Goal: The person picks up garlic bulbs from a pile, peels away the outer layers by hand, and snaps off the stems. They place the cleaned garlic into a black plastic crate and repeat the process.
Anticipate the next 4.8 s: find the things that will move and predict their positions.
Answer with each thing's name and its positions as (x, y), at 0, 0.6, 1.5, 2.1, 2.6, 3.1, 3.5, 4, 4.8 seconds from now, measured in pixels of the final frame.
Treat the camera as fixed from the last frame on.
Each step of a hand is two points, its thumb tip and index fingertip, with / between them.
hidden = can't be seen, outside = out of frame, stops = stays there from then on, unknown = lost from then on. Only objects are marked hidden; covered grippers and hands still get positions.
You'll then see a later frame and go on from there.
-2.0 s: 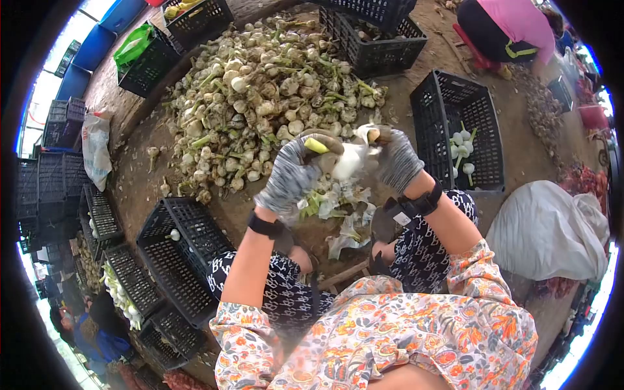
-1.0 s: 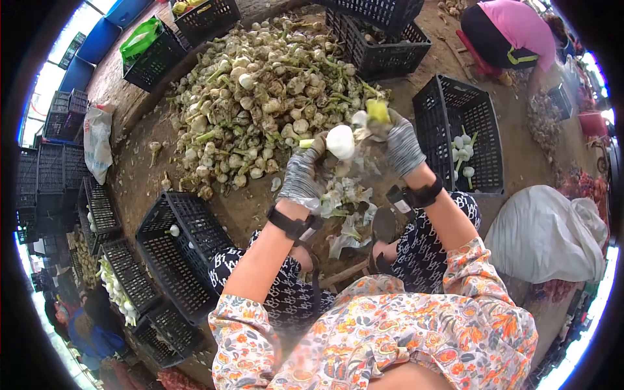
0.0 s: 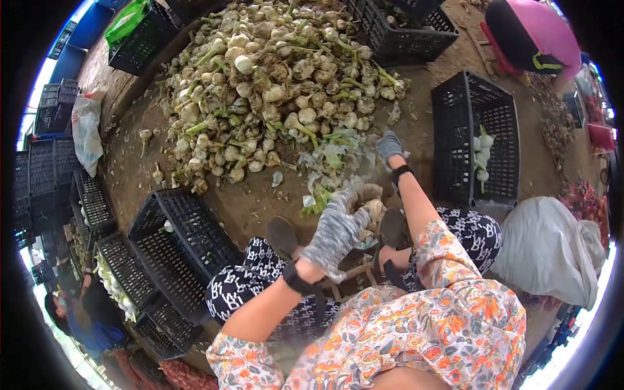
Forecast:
garlic bulb with green stem: hidden (348, 133) (342, 168) (371, 183) (330, 139) (347, 161) (347, 170) (349, 178) (261, 193)
left hand: (377, 205)/(379, 193) (352, 178)/(326, 146) (328, 163)/(319, 155) (362, 196)/(364, 175) (304, 145)/(312, 138) (322, 162)/(324, 157) (329, 173)/(329, 164) (336, 181)/(332, 172) (237, 179)/(248, 176)
right hand: (381, 139)/(380, 134) (365, 126)/(360, 127) (375, 180)/(366, 166) (405, 148)/(395, 152) (424, 180)/(412, 173) (397, 144)/(394, 132) (381, 165)/(383, 154) (371, 184)/(368, 167) (340, 181)/(341, 177)

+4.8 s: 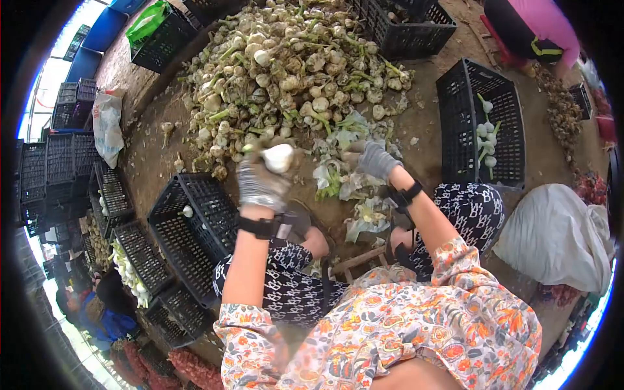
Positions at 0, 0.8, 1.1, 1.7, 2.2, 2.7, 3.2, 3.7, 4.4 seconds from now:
garlic bulb with green stem: (278, 158) hidden hidden (187, 223) stops
garlic bulb with green stem: (378, 112) (378, 112) (378, 112) (343, 135) (358, 132) (339, 133) (361, 132) (358, 142) (366, 136)
left hand: (258, 143)/(267, 141) (199, 158)/(212, 149) (226, 140)/(240, 129) (356, 141)/(332, 111) (387, 149)/(362, 111) (319, 115)/(344, 120) (374, 130)/(365, 118) (364, 132)/(350, 126) (357, 129)/(349, 123)
right hand: (349, 152)/(350, 151) (354, 167)/(351, 166) (388, 119)/(394, 120) (357, 109)/(351, 116) (385, 115)/(378, 113) (377, 146)/(369, 131) (384, 137)/(378, 121) (381, 137)/(375, 123) (390, 126)/(384, 118)

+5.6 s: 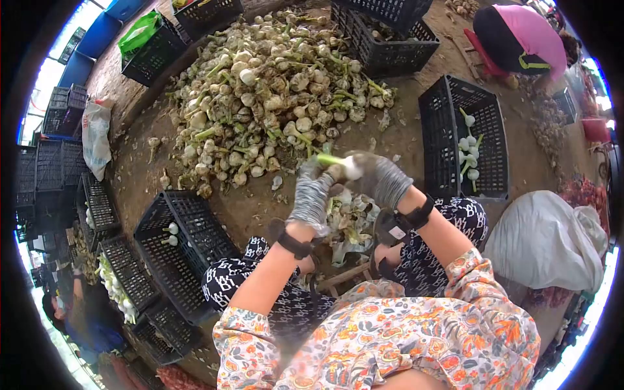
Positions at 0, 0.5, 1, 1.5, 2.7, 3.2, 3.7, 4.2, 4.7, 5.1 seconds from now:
garlic bulb with green stem: (352, 168) (464, 154) hidden hidden hidden hidden hidden hidden hidden hidden
large garlic bulb with short dry stem: hidden hidden (371, 110) (331, 148) (348, 159) (353, 166) (349, 174) (354, 173) (357, 173) (354, 164)
left hand: (335, 165)/(335, 161) (334, 174)/(337, 171) (317, 168)/(317, 165) (348, 167)/(321, 134) (338, 157)/(336, 144) (341, 158)/(335, 149) (330, 160)/(338, 154) (357, 165)/(353, 148) (354, 161)/(351, 156) (348, 163)/(346, 152)
right hand: (363, 156)/(356, 149) (391, 118)/(387, 116) (363, 108)/(364, 108) (346, 135)/(341, 135) (361, 163)/(357, 153) (368, 161)/(360, 153) (377, 149)/(366, 151) (367, 153)/(359, 156) (357, 155)/(367, 162) (374, 155)/(365, 156)

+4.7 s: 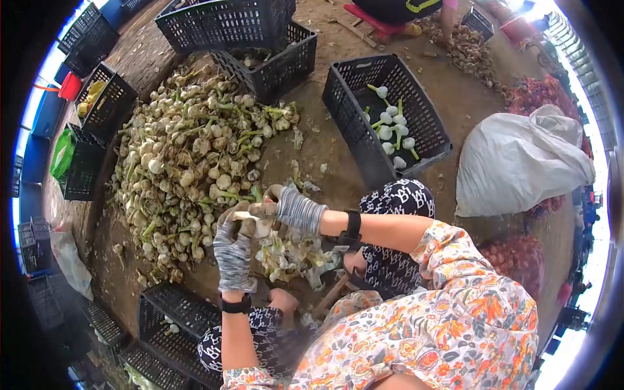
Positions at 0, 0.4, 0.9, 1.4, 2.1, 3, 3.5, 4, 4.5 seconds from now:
large garlic bulb with short dry stem: (259, 224) (249, 220) (233, 224) (230, 215) (347, 136) hidden hidden hidden hidden
garlic bulb with long green stem: hidden hidden hidden hidden hidden (292, 128) (234, 209) (227, 222) (232, 217)
left hand: (247, 219)/(247, 211) (242, 223)/(238, 213) (213, 230)/(219, 215) (212, 227)/(222, 213) (263, 230)/(262, 218) (245, 228)/(246, 221) (251, 220)/(220, 197) (220, 232)/(220, 208) (224, 222)/(228, 204)
right hand: (249, 210)/(269, 206) (257, 207)/(257, 206) (275, 216)/(270, 210) (255, 221)/(255, 215) (358, 135)/(341, 130) (288, 124)/(288, 118) (237, 193)/(239, 190) (244, 209)/(241, 198) (243, 201)/(244, 196)

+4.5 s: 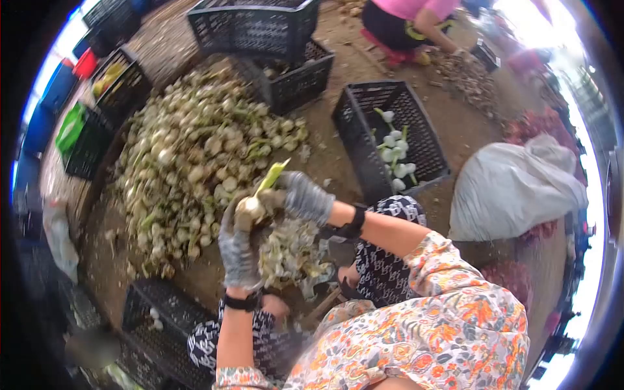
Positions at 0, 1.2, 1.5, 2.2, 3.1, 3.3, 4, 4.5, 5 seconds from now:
garlic bulb with long green stem: (250, 210) (246, 214) (253, 216) (246, 220) (261, 220) (259, 216) (257, 216) (236, 208) (246, 210)
left hand: (245, 211)/(247, 197) (220, 204)/(237, 206) (248, 214)/(241, 204) (236, 221)/(236, 206) (254, 222)/(254, 207) (252, 220)/(249, 206) (249, 219)/(249, 206) (218, 216)/(220, 204) (228, 211)/(232, 211)
right hand: (262, 197)/(261, 193) (266, 211)/(258, 204) (268, 207)/(258, 193) (270, 209)/(269, 199) (264, 210)/(268, 198) (269, 208)/(266, 197) (269, 210)/(264, 194) (285, 219)/(274, 217) (260, 192)/(261, 192)

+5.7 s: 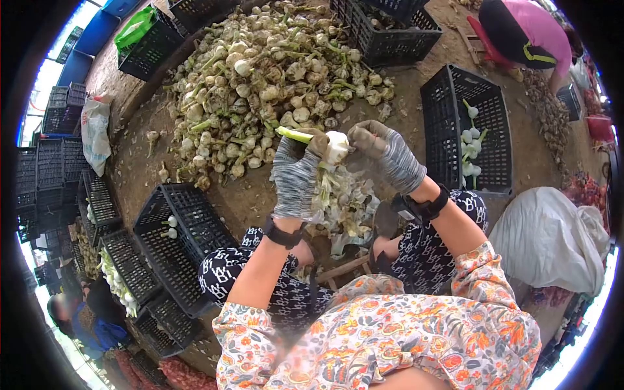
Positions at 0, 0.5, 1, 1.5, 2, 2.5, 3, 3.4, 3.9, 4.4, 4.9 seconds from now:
garlic bulb with long green stem: (335, 146) (337, 149) (339, 155) (339, 156) (329, 151) (324, 157) (269, 172) (167, 241) (176, 228) stops
small garlic bulb with thin stem: hidden hidden hidden hidden hidden hidden hidden hidden (329, 110) (344, 146) (358, 152)
left hand: (321, 137)/(318, 131) (320, 135)/(322, 135) (325, 141)/(324, 144) (320, 149)/(313, 148) (314, 139)/(311, 141) (305, 147)/(305, 146) (250, 159)/(264, 160) (153, 233)/(164, 221) (248, 163)/(248, 157) (354, 161)/(342, 130) (367, 165)/(359, 133)
right hand: (353, 139)/(351, 138) (361, 136)/(354, 130) (342, 154)/(351, 140) (343, 149)/(348, 143) (354, 145)/(355, 140) (336, 154)/(338, 146) (315, 172)/(316, 161) (335, 129)/(340, 120) (319, 115)/(320, 111) (362, 128)/(354, 131) (367, 143)/(366, 141)

